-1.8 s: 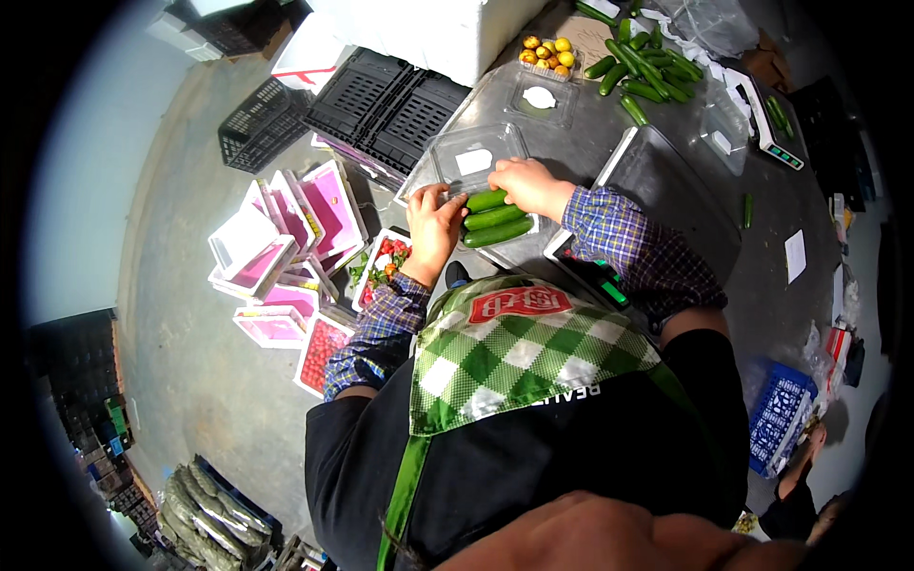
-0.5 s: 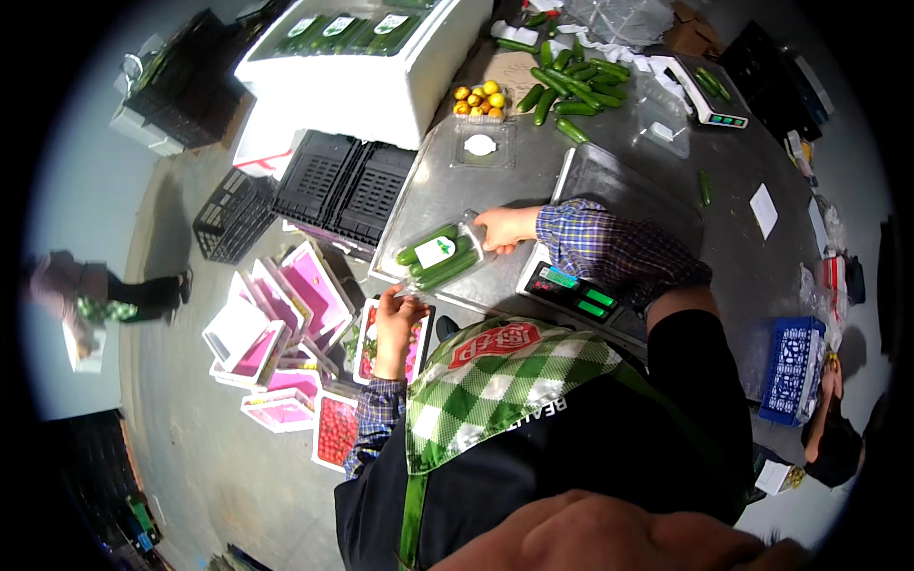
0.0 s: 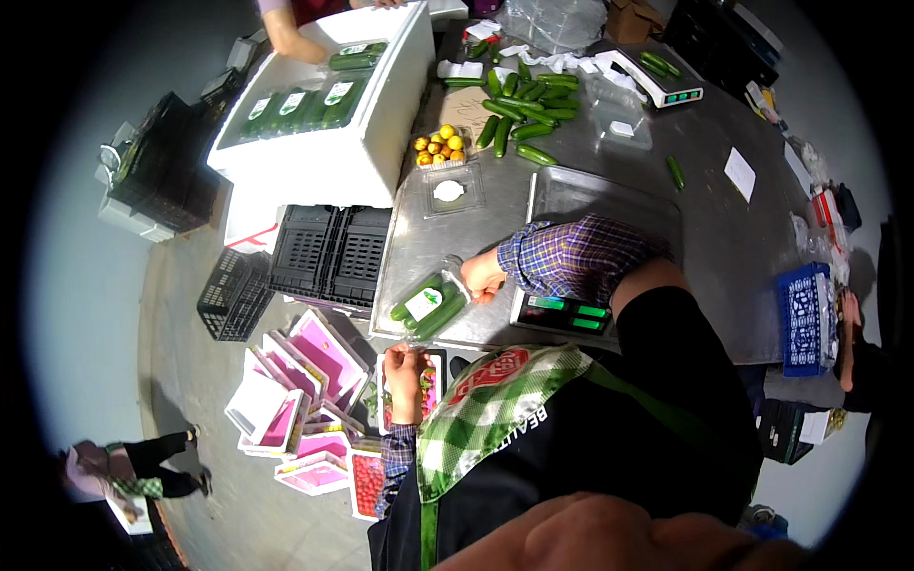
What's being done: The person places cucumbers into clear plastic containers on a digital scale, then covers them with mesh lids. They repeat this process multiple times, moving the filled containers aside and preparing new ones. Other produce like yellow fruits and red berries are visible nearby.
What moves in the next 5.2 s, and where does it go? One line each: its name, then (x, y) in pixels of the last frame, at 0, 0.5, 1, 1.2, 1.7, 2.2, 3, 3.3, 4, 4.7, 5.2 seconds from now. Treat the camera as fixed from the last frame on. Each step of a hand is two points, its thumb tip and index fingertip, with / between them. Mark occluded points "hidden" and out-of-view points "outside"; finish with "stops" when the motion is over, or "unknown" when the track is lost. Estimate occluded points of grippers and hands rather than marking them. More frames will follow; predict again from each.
clear labeled clamshell packed with cucumbers: (427, 304) (558, 173) (709, 259) (713, 246) stops
curved green cucumber: (536, 154) (536, 154) (536, 154) (536, 154) (525, 161) (525, 156) (511, 160) (517, 166) (574, 233) (590, 260) (598, 266)
thick green cucumber: (503, 136) (503, 136) (503, 136) (503, 136) (503, 136) (503, 136) (497, 147) (502, 152) (568, 201) (591, 237) (596, 234)
slender green cucumber: (534, 130) (534, 130) (534, 130) (534, 130) (534, 130) (518, 142) hidden hidden hidden (587, 219) (598, 216)
left hand: (411, 349)/(407, 347) (438, 285)/(439, 268) (428, 309)/(419, 297) (427, 307)/(415, 293) (429, 322)/(419, 308) (436, 328)/(428, 315) (438, 327)/(430, 315) (441, 324)/(433, 312) (437, 316)/(430, 305) (432, 304)/(426, 295) (430, 304)/(425, 296)
right hand: (473, 302)/(470, 301) (626, 197)/(631, 203) (711, 293)/(711, 295) (718, 229)/(722, 222) (532, 173)/(534, 157) (531, 144)/(523, 138) (524, 165)/(509, 159) (529, 171)/(515, 162) (595, 240)/(584, 207) (597, 264)/(589, 207) (628, 247)/(633, 205)

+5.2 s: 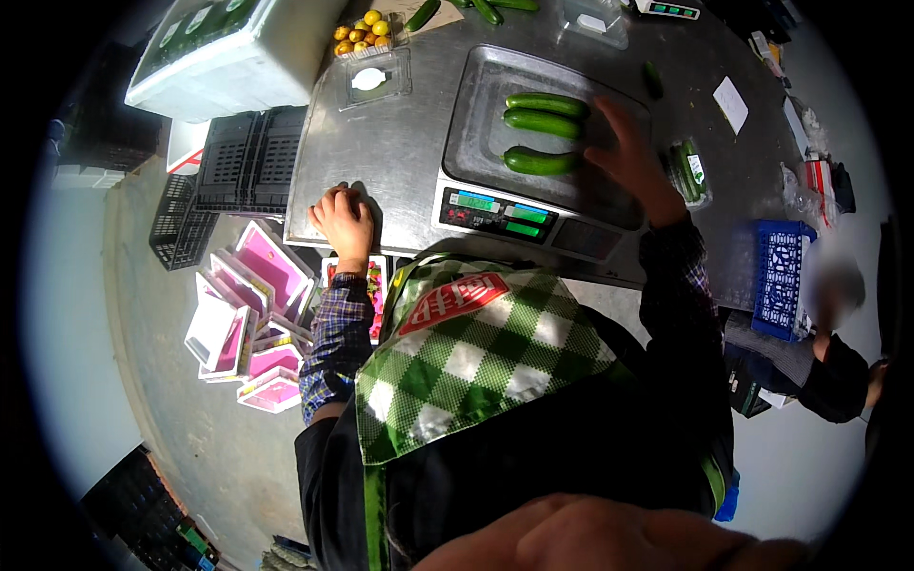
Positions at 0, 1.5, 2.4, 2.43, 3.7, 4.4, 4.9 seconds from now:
empty clear plastic clamshell: (593, 19) (586, 26) (591, 42) (596, 44) (615, 51) (697, 32) (607, 144)
stack of clear plastic clamshells: (593, 23) (586, 28) (598, 43) (602, 45) (616, 55) stops
left hand: (359, 203)/(353, 195) (356, 220)/(345, 204) (352, 220)/(343, 205) (353, 218)/(344, 202) (382, 114)/(381, 90) (576, 85)/(583, 75) (452, 18)/(452, 11)
right hand: (588, 148)/(598, 102) (587, 56)/(584, 52) (572, 56)/(587, 57) (576, 55)/(592, 57) (626, 59)/(619, 49) (700, 49)/(698, 44) (624, 193)/(624, 173)

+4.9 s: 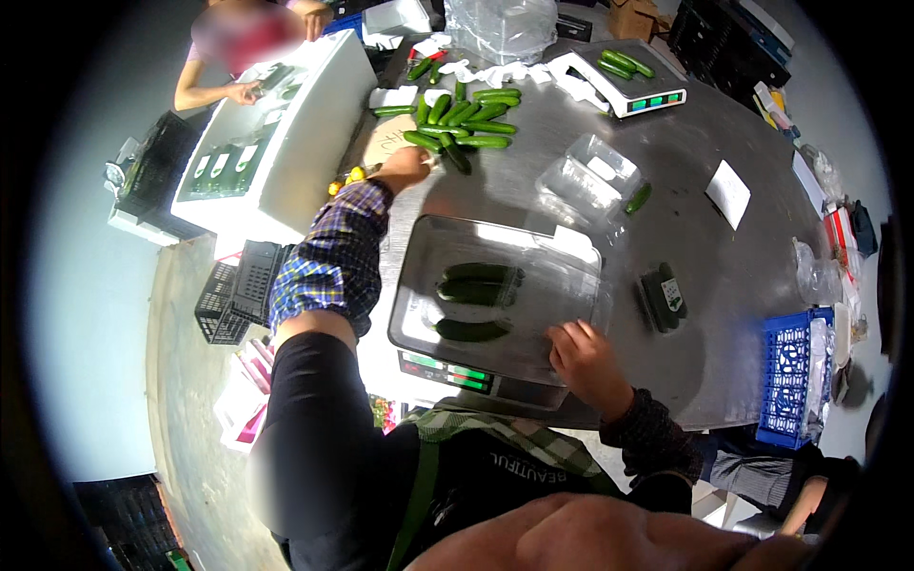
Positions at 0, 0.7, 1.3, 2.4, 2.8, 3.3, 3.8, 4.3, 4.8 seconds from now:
white foam mesh sleeve: hidden hidden hidden (475, 77) (475, 77) (488, 66) (473, 78) (428, 180) (375, 206)
left hand: (428, 167)/(430, 157) (403, 105)/(390, 99) (415, 91)/(415, 89) (460, 68)/(464, 53) (514, 93)/(515, 85) (486, 73)/(478, 67) (469, 87)/(466, 81) (431, 192)/(424, 167) (363, 207)/(359, 196)
right hand: (556, 350)/(553, 332) (556, 423)/(573, 395) (518, 542)/(531, 536) (481, 515)/(485, 515) (472, 512)/(476, 514) (482, 512)/(484, 511) (525, 478)/(530, 475) (544, 372)/(552, 350) (536, 363)/(537, 346)

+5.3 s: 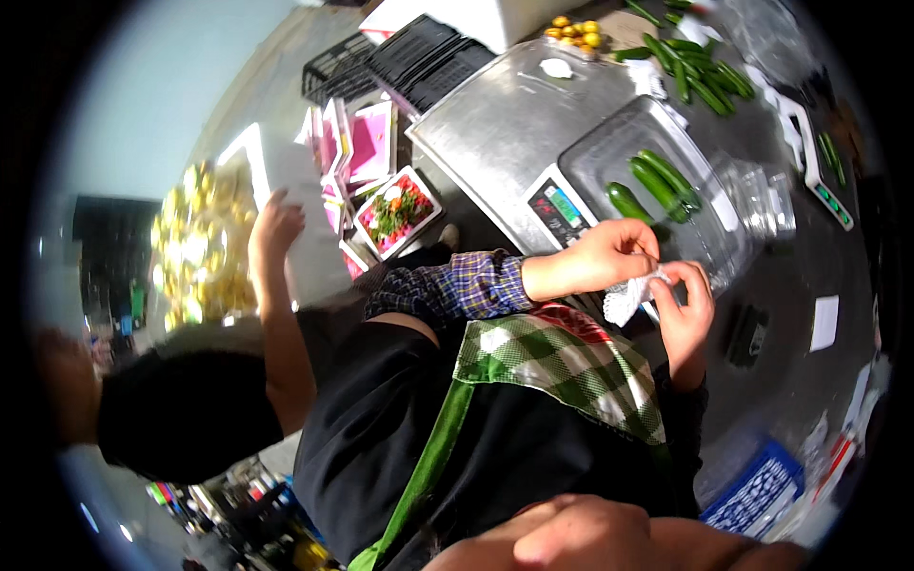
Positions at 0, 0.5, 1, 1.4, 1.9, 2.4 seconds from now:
white foam mesh sleeve: (631, 295) (646, 275) (625, 335) (639, 293) (637, 215) (677, 249)
left hand: (651, 265)/(655, 260) (646, 260)/(646, 259) (634, 327)/(622, 327) (605, 260)/(614, 273) (601, 185)/(602, 160) (662, 221)/(668, 213)
right hand: (657, 282)/(668, 268) (677, 270)/(673, 252) (660, 312)/(650, 315) (718, 296)/(699, 300) (715, 269)/(715, 253) (701, 277)/(703, 269)

